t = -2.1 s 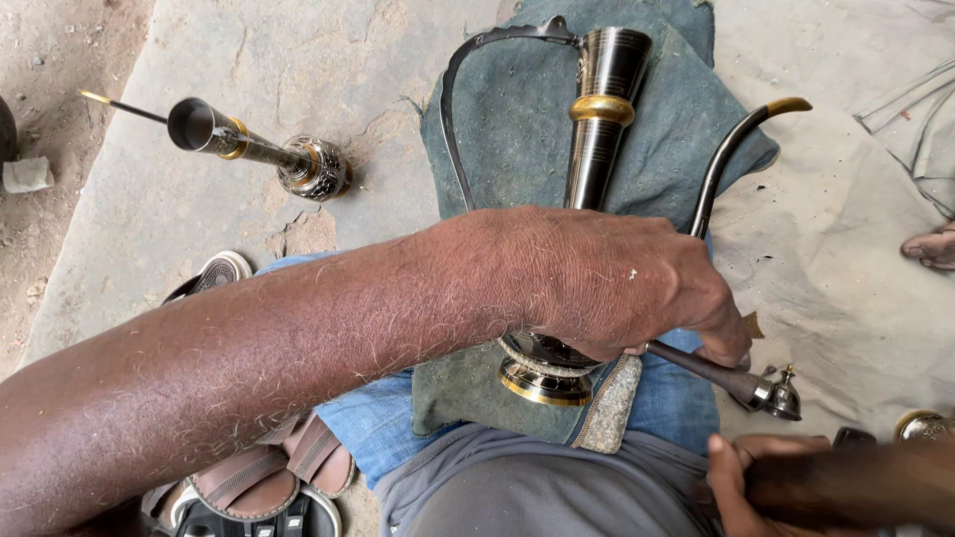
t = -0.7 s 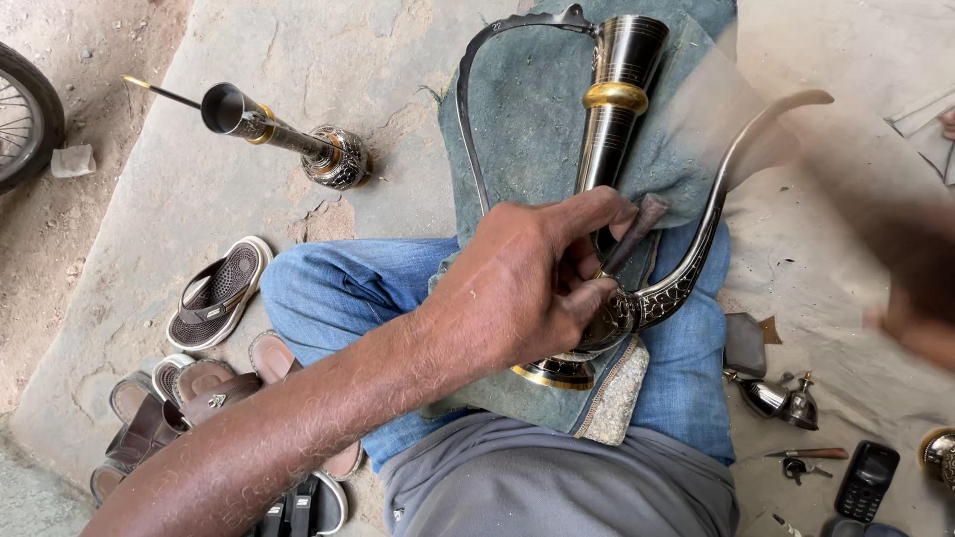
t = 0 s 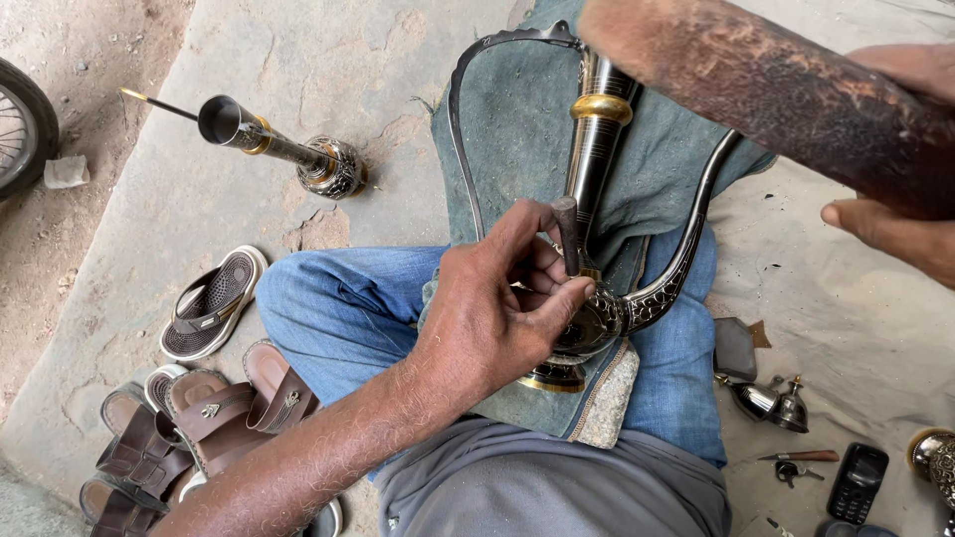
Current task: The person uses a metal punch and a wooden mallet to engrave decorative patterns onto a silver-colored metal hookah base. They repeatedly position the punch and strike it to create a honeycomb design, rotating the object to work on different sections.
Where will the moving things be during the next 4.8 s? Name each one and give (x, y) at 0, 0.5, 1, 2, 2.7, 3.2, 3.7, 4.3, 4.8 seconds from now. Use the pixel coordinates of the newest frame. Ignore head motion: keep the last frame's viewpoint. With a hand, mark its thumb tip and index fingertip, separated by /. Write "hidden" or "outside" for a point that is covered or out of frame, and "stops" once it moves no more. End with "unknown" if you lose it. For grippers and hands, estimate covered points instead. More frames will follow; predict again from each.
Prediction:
dark metal punch: (569, 239) (601, 234) (667, 278) (636, 354) (549, 270) (602, 284) (652, 360) (630, 406) (554, 248)
wooden stick mallet: (783, 97) (787, 163) (908, 377) (746, 417) (793, 208) (846, 231) (854, 473) (751, 446) (854, 368)
left hand: (584, 290)/(564, 242) (593, 296)/(586, 250) (612, 304)/(667, 256) (617, 312)/(689, 330) (558, 323)/(537, 277) (576, 325)/(601, 274) (611, 330)/(680, 328) (616, 364)/(651, 392) (546, 301)/(558, 244)
right hand: (800, 205)/(842, 169) (814, 248)/(850, 227) (793, 406)/(816, 400) (694, 422)/(712, 429) (838, 303)/(853, 236) (812, 316)/(867, 298) (760, 442)/(797, 429) (726, 432)/(748, 442) (784, 388)/(800, 373)

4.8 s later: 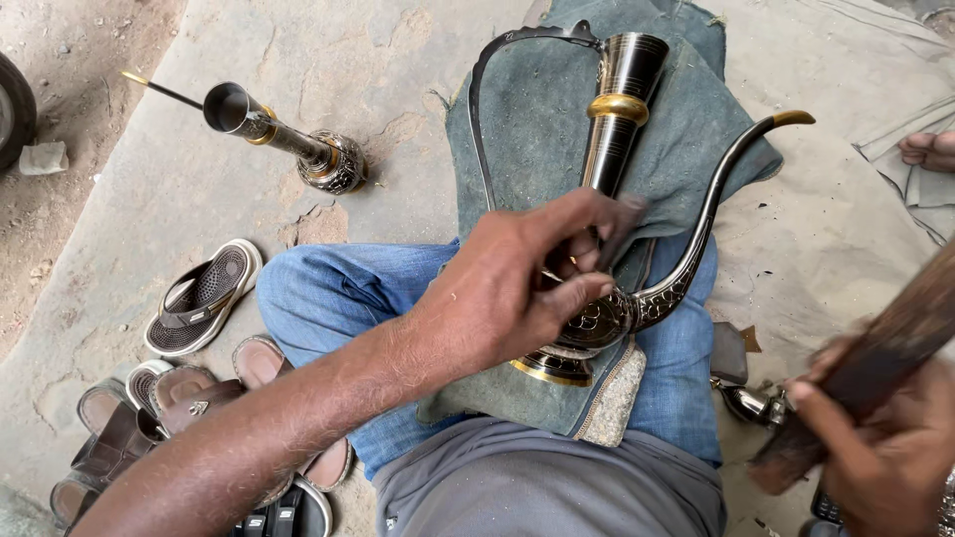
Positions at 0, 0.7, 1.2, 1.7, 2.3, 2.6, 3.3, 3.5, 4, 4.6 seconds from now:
dark metal punch: (616, 237) (604, 221) (637, 220) (699, 271) (691, 289) (673, 255) (626, 229) (614, 228) (577, 228) (593, 238)
wooden stick mallet: (873, 362) (729, 182) (796, 205) (857, 337) (820, 380) (866, 328) (811, 206) (783, 211) (767, 115) (863, 71)
left hand: (606, 289)/(622, 233) (607, 265)/(597, 212) (619, 271)/(622, 216) (664, 277)/(722, 244) (648, 288)/(708, 269) (621, 280)/(679, 232) (596, 273)/(627, 212) (592, 274)/(610, 211) (574, 281)/(560, 244) (610, 286)/(581, 248)
right hand: (804, 382)/(819, 368) (806, 220)/(824, 195) (833, 257)/(851, 231) (760, 420)/(791, 394) (746, 440)/(772, 411) (784, 395)/(803, 359) (828, 295)/(834, 265) (820, 280)/(831, 251) (807, 216)/(824, 189) (865, 273)/(886, 255)

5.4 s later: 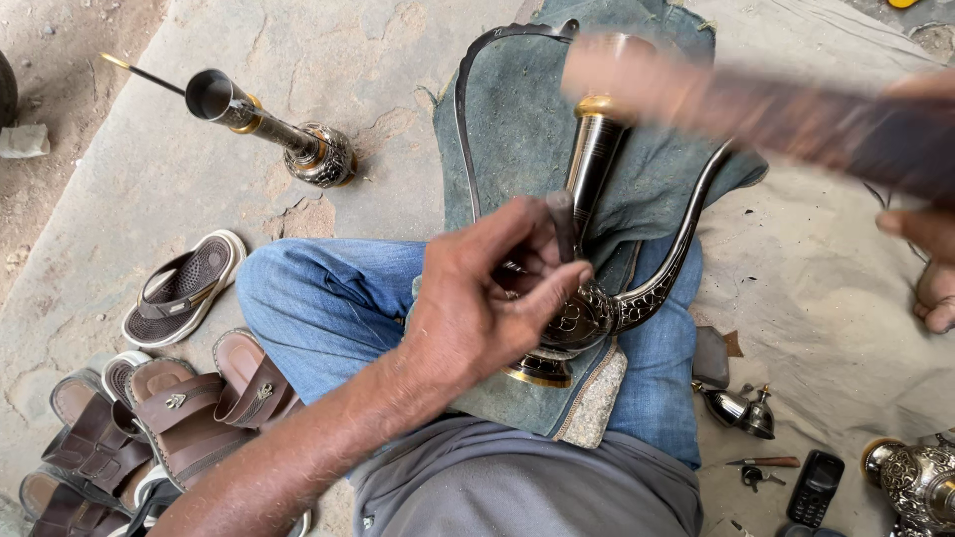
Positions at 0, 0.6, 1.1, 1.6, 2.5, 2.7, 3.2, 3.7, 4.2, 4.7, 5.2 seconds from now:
dark metal punch: (563, 230) (602, 237) (586, 215) (532, 234) (305, 368) (313, 320) (265, 312) (116, 398) (199, 342) (295, 355) (430, 299)
wooden stick mallet: (783, 119) (870, 122) (876, 123) (756, 136) (706, 386) (672, 384) (667, 376) (647, 404) (603, 392) (656, 347) (697, 398)
left hand: (584, 281)/(554, 255) (583, 294)/(606, 212) (579, 279)/(591, 209) (556, 280)/(517, 257) (311, 398)/(296, 368) (310, 350)/(293, 333) (258, 344)/(269, 327) (113, 420)/(104, 398) (210, 386)/(236, 341) (312, 406)/(322, 372) (449, 347)/(441, 333)
right hand: (842, 250)/(870, 242) (839, 281)/(874, 287) (843, 248)/(866, 247) (822, 218)/(841, 202) (657, 412)/(677, 368) (623, 424)/(644, 390) (730, 286)/(789, 191) (696, 337)/(764, 163) (778, 410)/(797, 126) (834, 255)/(891, 54) (665, 390)/(672, 361)

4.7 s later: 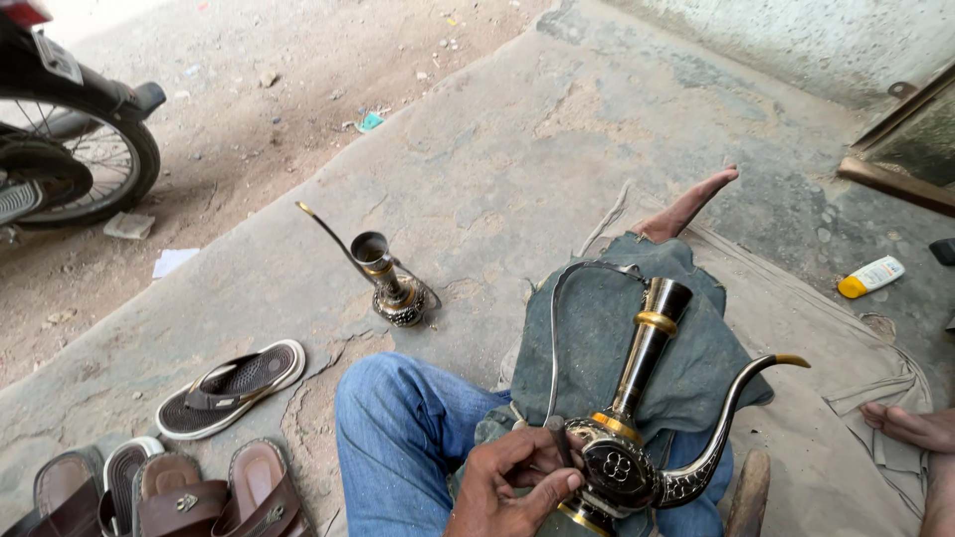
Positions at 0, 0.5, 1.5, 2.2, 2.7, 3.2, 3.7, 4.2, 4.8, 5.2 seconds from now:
dark metal punch: (561, 445) (629, 430) (684, 391) (708, 391) (746, 420) (733, 403) (719, 427) (699, 446) (704, 401) (685, 383)
wooden stick mallet: (749, 498) outside (866, 424) (842, 500) outside outside outside outside (829, 509) (814, 434)
left hand: (575, 477)/(573, 459) (642, 462)/(632, 453) (674, 419)/(686, 379) (693, 416)/(721, 382) (718, 430)/(769, 414) (706, 417)/(748, 389) (688, 429)/(738, 422) (678, 426)/(719, 437) (670, 417)/(710, 393) (668, 403)/(690, 371)
right hand: (857, 451)/(863, 357) outside (820, 481)/(836, 481) (802, 524)/(817, 505) outside outside outside outside (772, 527)/(797, 495) (807, 498)/(819, 470)

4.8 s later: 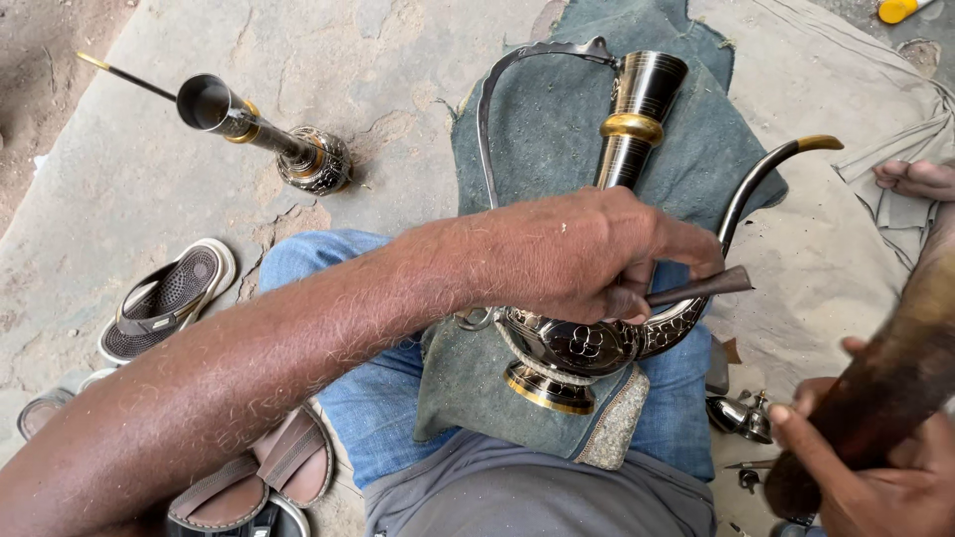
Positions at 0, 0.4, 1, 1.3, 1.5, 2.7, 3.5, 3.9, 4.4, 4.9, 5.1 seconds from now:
dark metal punch: (698, 288) (664, 261) (658, 276) (685, 292) (694, 308) (626, 266) (575, 274) (570, 285) (629, 311) (667, 413) (649, 443)
wooden stick mallet: (880, 388) (853, 254) (851, 187) (909, 288) (903, 407) (837, 440) (756, 110) (882, 95) (867, 176) (856, 428) (875, 503)
left hand: (638, 323)/(710, 270) (632, 301)/(673, 237) (626, 323)/(661, 251) (644, 333)/(693, 267) (652, 332)/(713, 280) (612, 315)/(651, 261) (586, 329)/(575, 270) (582, 339)/(569, 271) (613, 363)/(631, 291) (623, 426)/(694, 388) (612, 430)/(679, 424)
right hand: (787, 414)/(831, 369) (829, 340)/(851, 301) (839, 287)/(873, 239) (813, 359)/(848, 319) (789, 411)/(821, 373) (758, 460)/(781, 442) (766, 201)/(783, 174) (783, 198)/(805, 171) (831, 348)/(848, 332) (786, 460)/(818, 449) (749, 466)/(777, 441)

